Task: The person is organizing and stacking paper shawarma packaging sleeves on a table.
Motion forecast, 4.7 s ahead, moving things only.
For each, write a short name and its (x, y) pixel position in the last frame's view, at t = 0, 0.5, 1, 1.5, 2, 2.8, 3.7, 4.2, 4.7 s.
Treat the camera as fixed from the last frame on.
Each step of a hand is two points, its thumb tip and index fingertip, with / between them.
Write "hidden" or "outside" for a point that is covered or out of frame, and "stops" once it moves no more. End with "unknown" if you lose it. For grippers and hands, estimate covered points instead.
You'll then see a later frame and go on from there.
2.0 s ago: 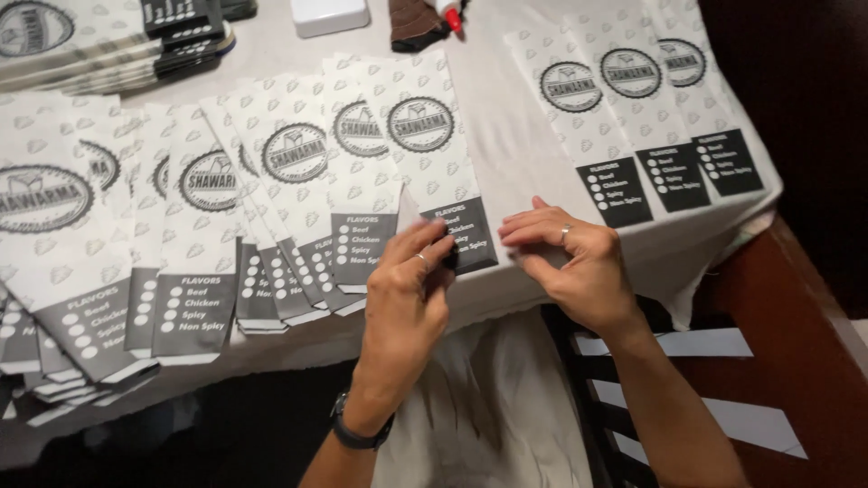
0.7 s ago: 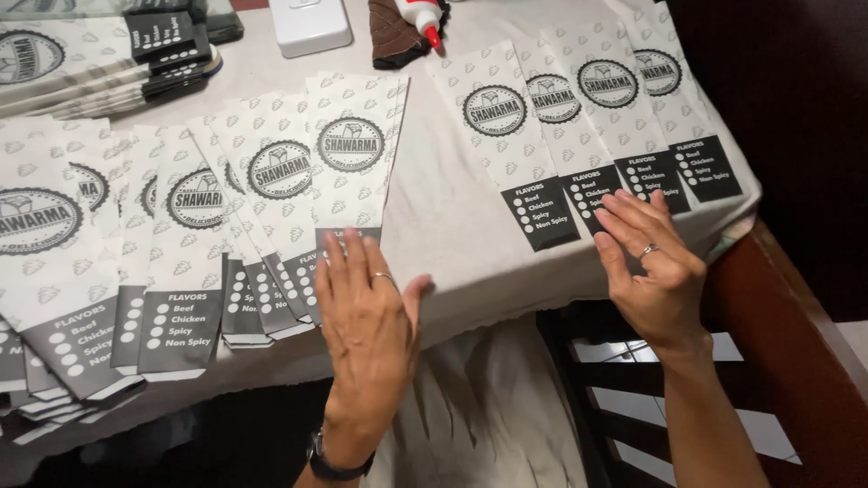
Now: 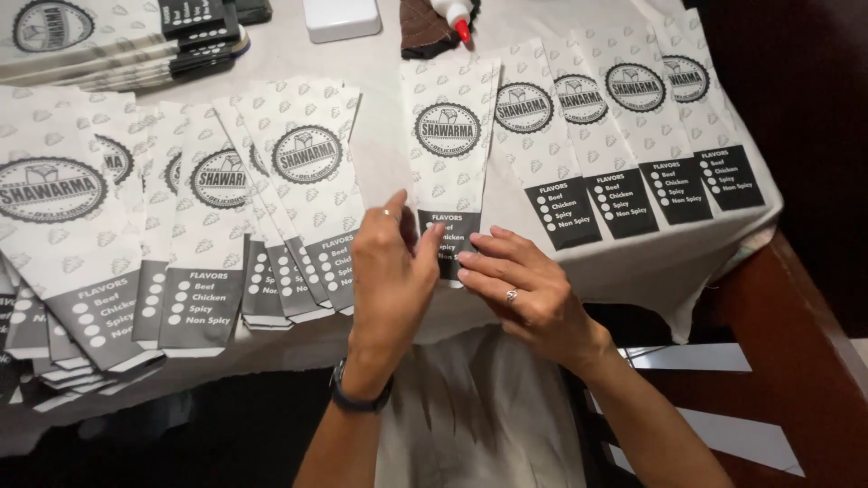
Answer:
shawarma paper sleeve: (448, 163) (432, 176) (418, 170) (428, 169) (428, 169) (428, 169) (431, 168) (441, 162) (439, 164)
shawarma paper sleeve: hidden (474, 168) (473, 157) (480, 159) (484, 159) (492, 155) stops
left hand: (438, 225)/(402, 192) (439, 223)/(419, 193) (419, 225)/(372, 177) (507, 271)/(499, 264) (501, 261)/(496, 263) (495, 273)/(518, 242) (449, 287)/(447, 264) (459, 281)/(451, 260) (451, 268)/(448, 267)
right hand: (466, 288)/(456, 279) (503, 223)/(510, 182) (507, 198)/(506, 180) (509, 267)/(508, 256) (514, 257)/(520, 260) (571, 243)/(569, 224) (494, 277)/(491, 252) (466, 282)/(467, 269) (465, 269)/(474, 271)

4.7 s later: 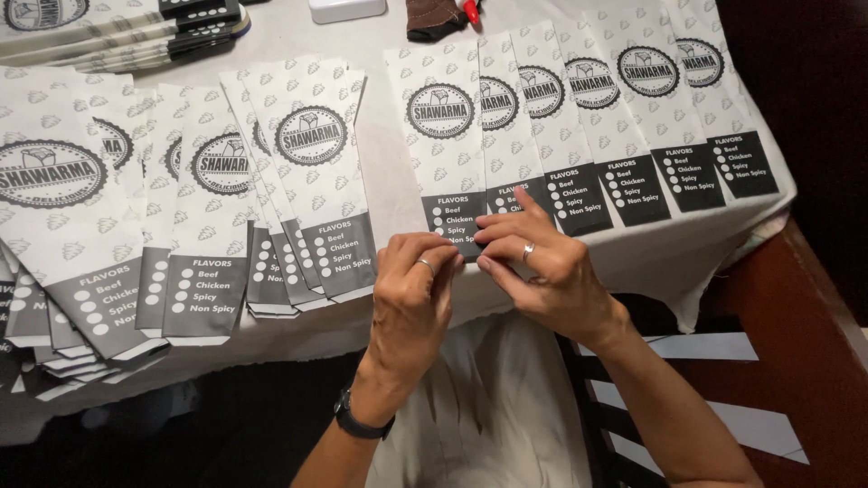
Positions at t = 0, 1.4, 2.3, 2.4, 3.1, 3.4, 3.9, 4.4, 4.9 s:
shawarma paper sleeve: (323, 176) (314, 174) (351, 170) (363, 165) (365, 167) (369, 166) (372, 163) (388, 164) (384, 172)
shawarma paper sleeve: hidden hidden (258, 179) (245, 182) (246, 182) (246, 182) (246, 182) (246, 182) (216, 189)
left hand: (459, 256)/(456, 255) (353, 265)/(345, 236) (287, 282)/(276, 245) (284, 287)/(277, 251) (384, 285)/(378, 275) (379, 271)/(373, 273) (375, 293)/(394, 259) (389, 292)/(403, 255) (299, 272)/(263, 232)
right hand: (474, 257)/(483, 259) (460, 261)/(451, 237) (385, 295)/(371, 267) (395, 289)/(386, 261) (393, 279)/(397, 277) (395, 267)/(407, 268) (466, 246)/(450, 231) (453, 259)/(444, 235) (311, 275)/(297, 238)

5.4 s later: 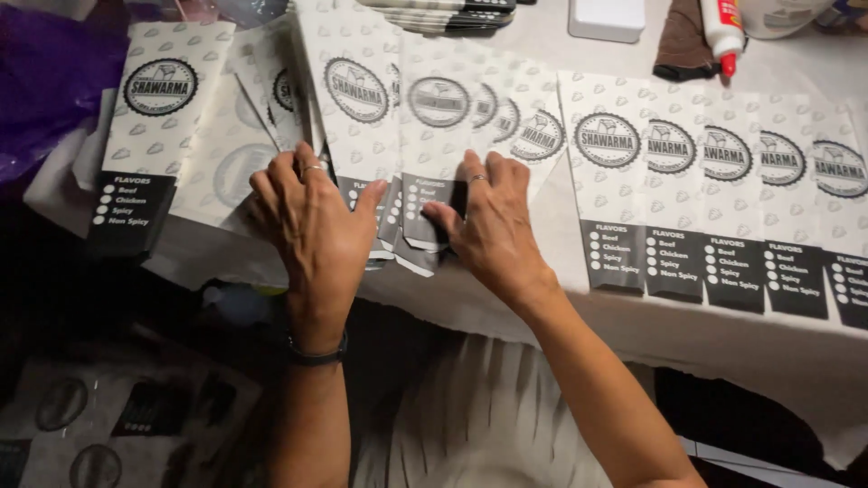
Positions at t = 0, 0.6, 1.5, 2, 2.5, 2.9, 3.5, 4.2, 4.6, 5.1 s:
loose pile of shawarma sleeves: (393, 149) (391, 145) (413, 143) (425, 144) (307, 94) (217, 135) (213, 142) stops
shawarma paper sleeve: hidden hidden hidden hidden hidden hidden (487, 155) (560, 166) (568, 166) (568, 166)
shawarma paper sleeve: hidden hidden hidden hidden hidden hidden (447, 146) (502, 153) (491, 156) (488, 157)
small bunch of shawarma sleeves: hidden hidden hidden hidden hidden hidden (402, 158) (420, 158) stops
left hand: (382, 183)/(302, 149) (358, 169)/(289, 168) (377, 146)/(283, 54) (424, 172)/(324, 61) (318, 141)/(229, 16) (228, 162)/(176, 112) (492, 204)/(471, 154) (529, 271)/(531, 243) (524, 278)/(513, 241) (544, 272)/(546, 269)
right hand: (430, 206)/(470, 151) (438, 212)/(491, 161) (433, 231)/(461, 168) (441, 228)/(456, 169) (350, 214)/(349, 130) (355, 244)/(354, 184) (529, 265)/(528, 225) (541, 289)/(547, 262) (553, 290)/(562, 262) (570, 275)/(575, 272)

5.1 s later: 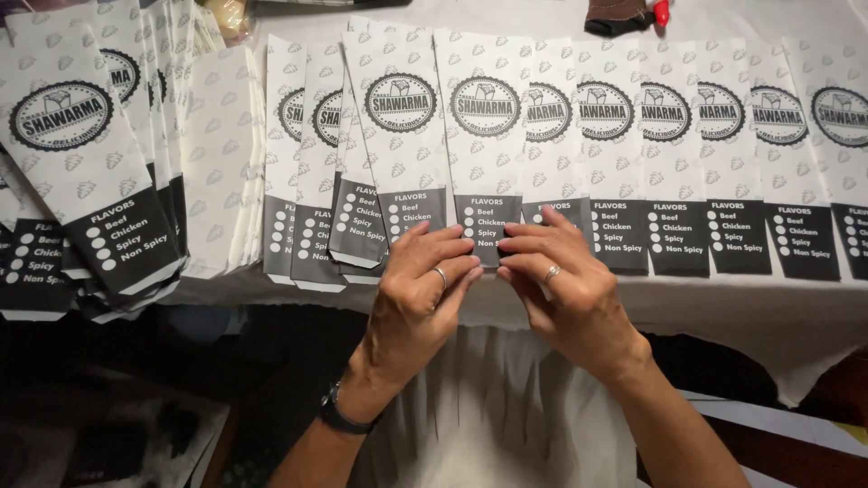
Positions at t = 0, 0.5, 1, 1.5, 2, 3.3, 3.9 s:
left hand: (477, 268)/(478, 266) (462, 265)/(489, 242) (483, 269)/(504, 247) (484, 269)/(507, 247) (554, 263)/(562, 243) (462, 262)/(460, 243) (422, 273)/(410, 249)
right hand: (502, 270)/(506, 267) (564, 250)/(567, 218) (548, 265)/(551, 244) (535, 254)/(537, 233) (573, 267)/(568, 245) (558, 260)/(561, 236) (425, 275)/(428, 263)

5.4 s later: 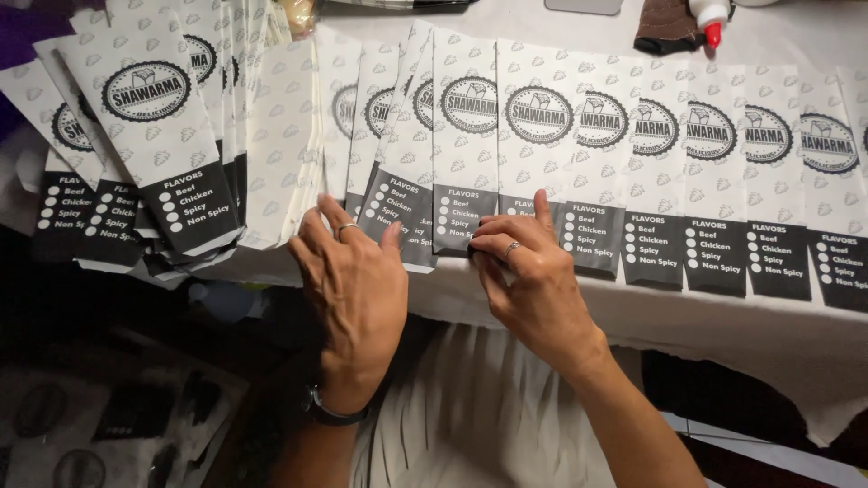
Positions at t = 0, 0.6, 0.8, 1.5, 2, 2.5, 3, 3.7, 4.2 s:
small bunch of shawarma sleeves: (391, 156) (378, 130) (235, 73) (204, 119) stops
shawarma paper sleeve: hidden hidden hidden (159, 69) (164, 51) (394, 117) (401, 120) (413, 135) (417, 136)
shawarma paper sleeve: hidden hidden hidden hidden hidden hidden hidden (346, 114) (348, 136)
left hand: (395, 218)/(332, 201) (338, 183)/(320, 172) (179, 143)/(134, 136) (81, 149)/(79, 123) (105, 156)/(92, 84) (340, 198)/(346, 151) (343, 212)/(351, 166) (356, 213)/(328, 168) (351, 205)/(336, 182)
right hand: (476, 252)/(471, 250) (473, 251)/(468, 250) (471, 251)/(470, 247) (469, 252)/(467, 246) (470, 254)/(468, 247) (478, 251)/(468, 247) (406, 219)/(423, 189) (433, 196)/(434, 169) (419, 198)/(428, 164)

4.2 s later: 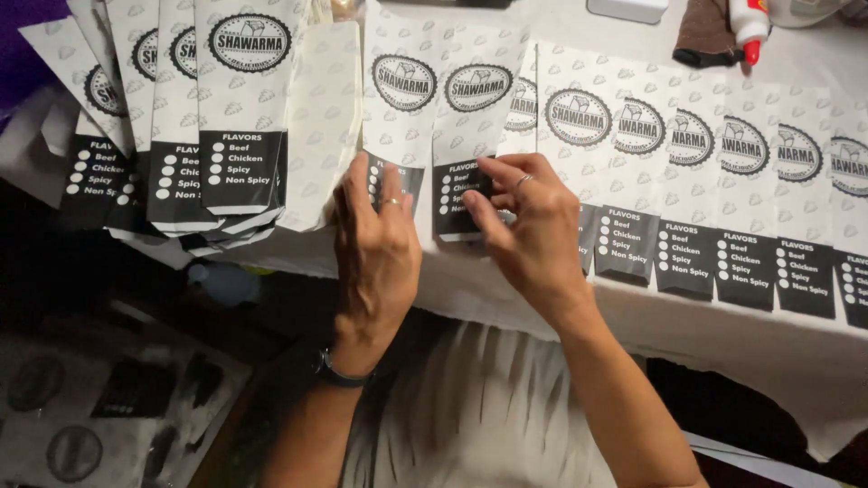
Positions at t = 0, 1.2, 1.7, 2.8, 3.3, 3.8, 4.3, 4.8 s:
shawarma paper sleeve: (399, 125) (422, 128) (422, 128) (415, 129) (418, 135) (418, 126) (420, 126) (408, 128)
left hand: (398, 194)/(387, 170) (484, 258)/(465, 222) (437, 252)/(435, 231) (405, 246)/(394, 216) (372, 242)/(371, 219) (365, 222)/(369, 220) (378, 234)/(374, 208) (372, 226)/(369, 225)
right hand: (468, 192)/(480, 159) (502, 256)/(508, 234) (454, 251)/(458, 246) (454, 243)/(429, 221) (380, 248)/(391, 231) (388, 243)/(394, 230) (385, 243)/(387, 222) (395, 240)/(398, 235)

